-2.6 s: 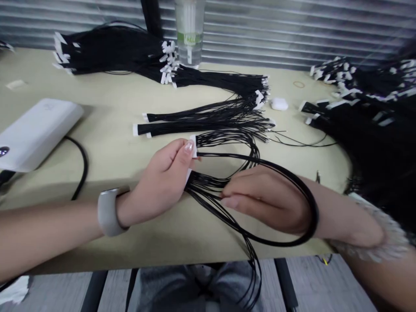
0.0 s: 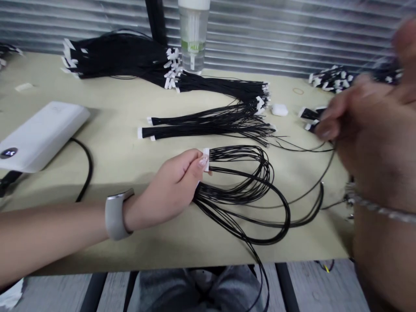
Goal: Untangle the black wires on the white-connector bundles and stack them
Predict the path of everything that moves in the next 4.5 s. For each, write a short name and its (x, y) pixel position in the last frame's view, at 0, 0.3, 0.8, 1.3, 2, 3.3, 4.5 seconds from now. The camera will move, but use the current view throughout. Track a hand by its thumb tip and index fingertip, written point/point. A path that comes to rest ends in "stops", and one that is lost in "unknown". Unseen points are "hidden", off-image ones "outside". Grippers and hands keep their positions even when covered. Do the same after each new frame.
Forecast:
black wire bundle with white connectors: (237, 191) (233, 193) (233, 191) (234, 198) (235, 202) (232, 183) (231, 178)
left hand: (208, 157)/(199, 177) (209, 159)/(200, 178) (207, 157)/(198, 177) (211, 162)/(201, 182) (214, 167)/(202, 184) (198, 147)/(196, 168) (197, 152)/(194, 173)
right hand: (324, 106)/(359, 42) (241, 165)/(240, 169) (244, 164)/(224, 163) (230, 168)/(240, 164) (223, 171)/(237, 167) (242, 198)/(254, 211) (219, 201)/(239, 216)

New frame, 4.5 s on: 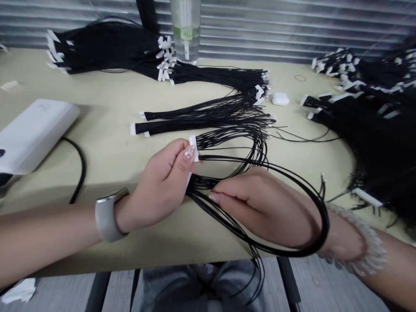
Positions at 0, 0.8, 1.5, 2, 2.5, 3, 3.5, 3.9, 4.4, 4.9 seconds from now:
black wire bundle with white connectors: (229, 173) (230, 173) (234, 184) (231, 191) (231, 196) (231, 200) (232, 201) (235, 184) (227, 180) (230, 172)
left hand: (191, 147)/(190, 169) (195, 149)/(191, 171) (199, 151)/(193, 173) (202, 154)/(195, 176) (204, 159)/(197, 180) (209, 162)/(200, 181) (210, 160)/(199, 180) (201, 146)/(194, 170) stops
right hand: (216, 198)/(238, 212) (224, 197)/(234, 209) (379, 59)/(402, 4) (239, 163)/(240, 168) (235, 169)/(232, 169) (233, 170)/(229, 170) (231, 169)/(233, 170) (252, 172)/(279, 160) (235, 205)/(249, 214) (215, 196)/(229, 208)

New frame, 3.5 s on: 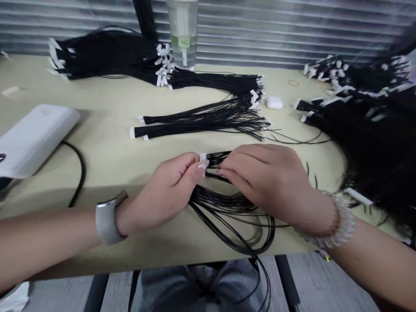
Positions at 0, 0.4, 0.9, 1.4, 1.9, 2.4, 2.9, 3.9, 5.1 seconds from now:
black wire bundle with white connectors: (228, 201) (230, 185) (222, 181) (226, 172) (225, 182) (226, 183) (225, 191) (226, 196) (223, 175)
left hand: (206, 161)/(196, 181) (197, 148)/(191, 171) (196, 146)/(188, 169) (197, 147)/(189, 171) (196, 147)/(190, 171) (198, 151)/(189, 172) (202, 154)/(191, 175) (204, 160)/(190, 180) (187, 142)/(182, 166)
right hand: (227, 170)/(228, 171) (246, 172)/(270, 161) (230, 204)/(245, 213) (211, 196)/(225, 208) (244, 187)/(256, 197) (312, 102)/(320, 52) (230, 162)/(227, 168) (223, 169)/(221, 173) (237, 193)/(252, 201)

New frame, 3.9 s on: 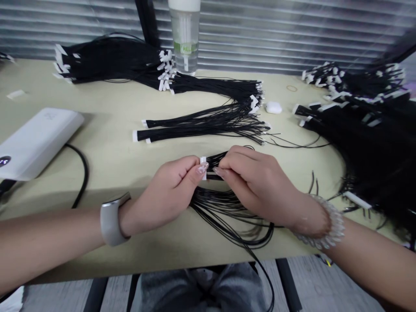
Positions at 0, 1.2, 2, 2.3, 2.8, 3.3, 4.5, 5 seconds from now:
black wire bundle with white connectors: (228, 199) (225, 178) (225, 169) (233, 182) (232, 189) (229, 201) (229, 207) (230, 195)
left hand: (206, 163)/(193, 183) (190, 146)/(185, 169) (195, 150)/(189, 172) (195, 150)/(191, 172) (198, 155)/(194, 176) (206, 163)/(197, 184) (209, 170)/(198, 189) (200, 157)/(192, 179)
right hand: (225, 172)/(223, 176) (238, 197)/(253, 204) (222, 193)/(230, 200) (340, 87)/(325, 68) (240, 164)/(241, 168) (228, 173)/(225, 176) (226, 177)/(227, 184) (236, 172)/(242, 177)

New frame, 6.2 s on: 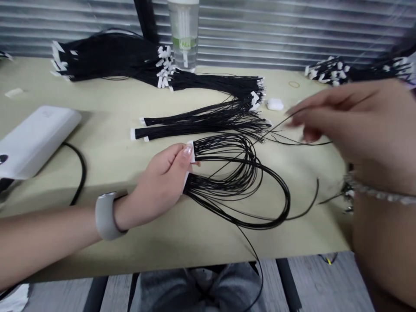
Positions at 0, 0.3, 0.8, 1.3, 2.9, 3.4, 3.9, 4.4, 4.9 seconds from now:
black wire bundle with white connectors: (229, 182) (229, 185) (225, 194) (226, 196) (228, 173) (228, 172) (231, 185) (226, 199) (227, 199)
left hand: (193, 148)/(191, 170) (196, 151)/(189, 174) (200, 156)/(192, 179) (202, 160)/(193, 180) (182, 137)/(187, 157) (184, 139)/(187, 159) (195, 150)/(191, 173) (200, 158)/(194, 181) (202, 159)/(194, 180)
right hand: (295, 119)/(287, 115) (360, 72)/outside (226, 163)/(224, 170) (225, 165)/(223, 170) (265, 182)/(304, 167) unknown

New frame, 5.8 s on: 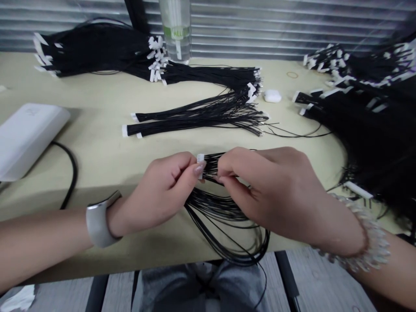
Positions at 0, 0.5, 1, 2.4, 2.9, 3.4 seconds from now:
right hand: (239, 179)/(227, 179) (233, 174)/(237, 173) (238, 177)/(240, 172) (237, 176)/(230, 185) (239, 178)/(230, 185) (231, 179)/(226, 186)

